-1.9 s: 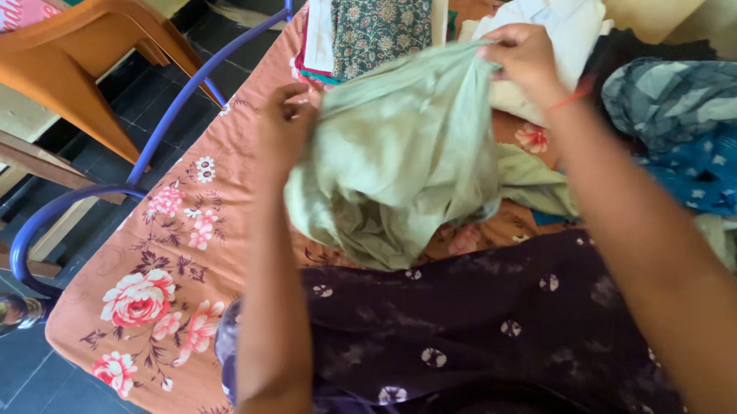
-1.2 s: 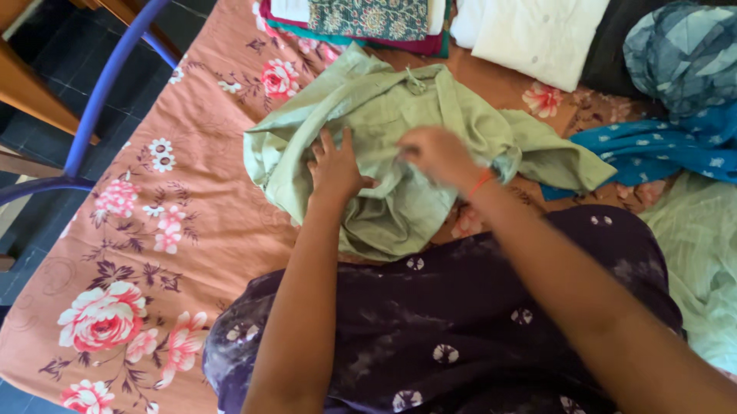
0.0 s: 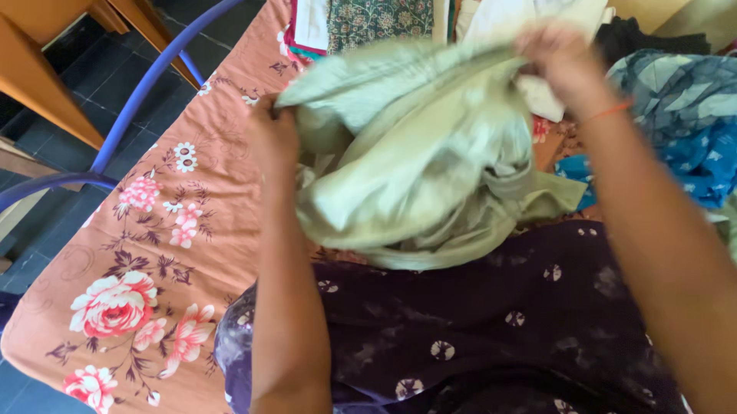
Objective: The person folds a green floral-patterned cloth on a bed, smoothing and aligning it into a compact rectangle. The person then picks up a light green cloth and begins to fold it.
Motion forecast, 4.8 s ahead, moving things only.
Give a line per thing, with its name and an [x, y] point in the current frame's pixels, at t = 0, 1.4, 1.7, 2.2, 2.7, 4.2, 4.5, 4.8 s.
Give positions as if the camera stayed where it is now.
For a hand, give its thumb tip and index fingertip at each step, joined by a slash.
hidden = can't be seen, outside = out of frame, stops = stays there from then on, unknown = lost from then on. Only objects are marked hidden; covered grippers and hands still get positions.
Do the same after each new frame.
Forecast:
light green garment: [415, 155] [412, 179] [410, 178] [406, 176] [448, 88] [434, 123] [440, 135] [440, 148]
left hand: [286, 103]/[275, 94] [410, 179]/[401, 147] [427, 206]/[438, 203] [431, 207]/[444, 210] [326, 118]/[336, 98] [402, 133]/[397, 133] [428, 135]/[394, 109] [359, 107]/[367, 115]
right hand: [521, 43]/[518, 41] [445, 148]/[446, 129] [464, 136]/[450, 127] [431, 159]/[432, 158] outside [533, 19]/[510, 14] [517, 43]/[487, 43] [508, 52]/[486, 51]

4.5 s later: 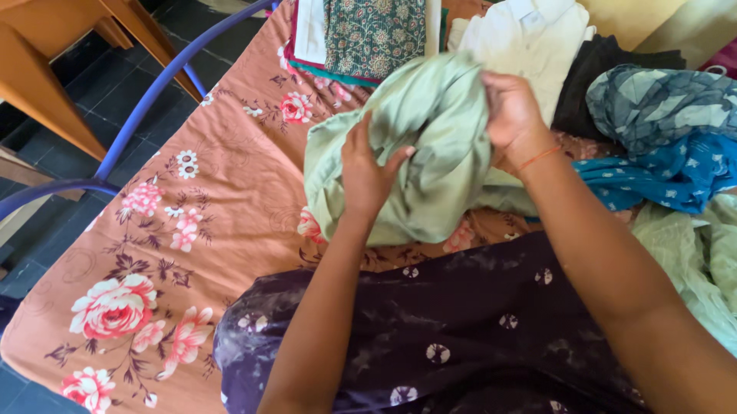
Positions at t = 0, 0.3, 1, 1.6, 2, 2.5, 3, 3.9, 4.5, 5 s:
light green garment: [415, 149] [417, 163] [390, 183] [397, 178] [389, 181] [378, 173] [389, 176] [387, 168] [380, 188] [390, 172]
left hand: [402, 148]/[370, 124] [339, 124]/[347, 132] [340, 152]/[342, 145] [382, 174]/[375, 170] [352, 154]/[347, 152] [258, 158]/[251, 142] [400, 160]/[387, 141] [291, 121]/[303, 134] [342, 151]/[336, 144] [381, 147]/[355, 118]
right hand: [482, 68]/[455, 68] [475, 77]/[456, 75] [382, 177]/[373, 156] [460, 129]/[461, 115] [412, 173]/[410, 166] [473, 96]/[471, 99] [450, 107]/[442, 108] [459, 107]/[454, 105] [403, 165]/[405, 162] [416, 75]/[412, 79]

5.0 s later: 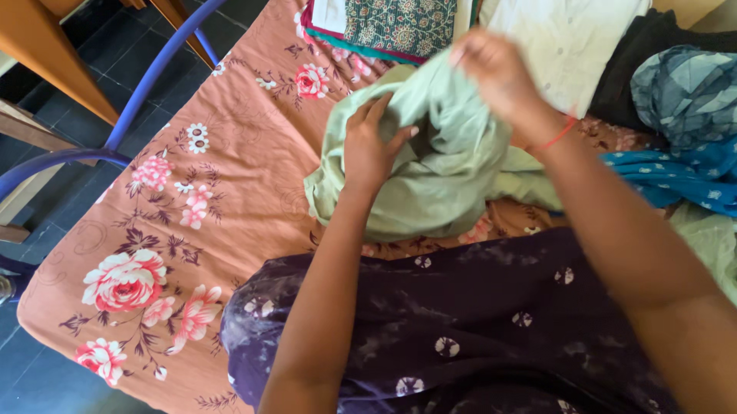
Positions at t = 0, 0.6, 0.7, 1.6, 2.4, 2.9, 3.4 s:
light green garment: [420, 159] [413, 169] [411, 168] [425, 161] [418, 168] [425, 166] [411, 171]
left hand: [412, 131]/[387, 99] [369, 108]/[366, 107] [365, 110]/[363, 107] [395, 114]/[386, 109] [363, 119]/[354, 119] [405, 138]/[411, 122] [428, 152]/[418, 142]
right hand: [457, 54]/[452, 58] [417, 143]/[418, 140] [421, 141]/[417, 136] [466, 78]/[463, 79] [460, 116]/[463, 115] [498, 117]/[494, 116] [484, 148]/[479, 146]

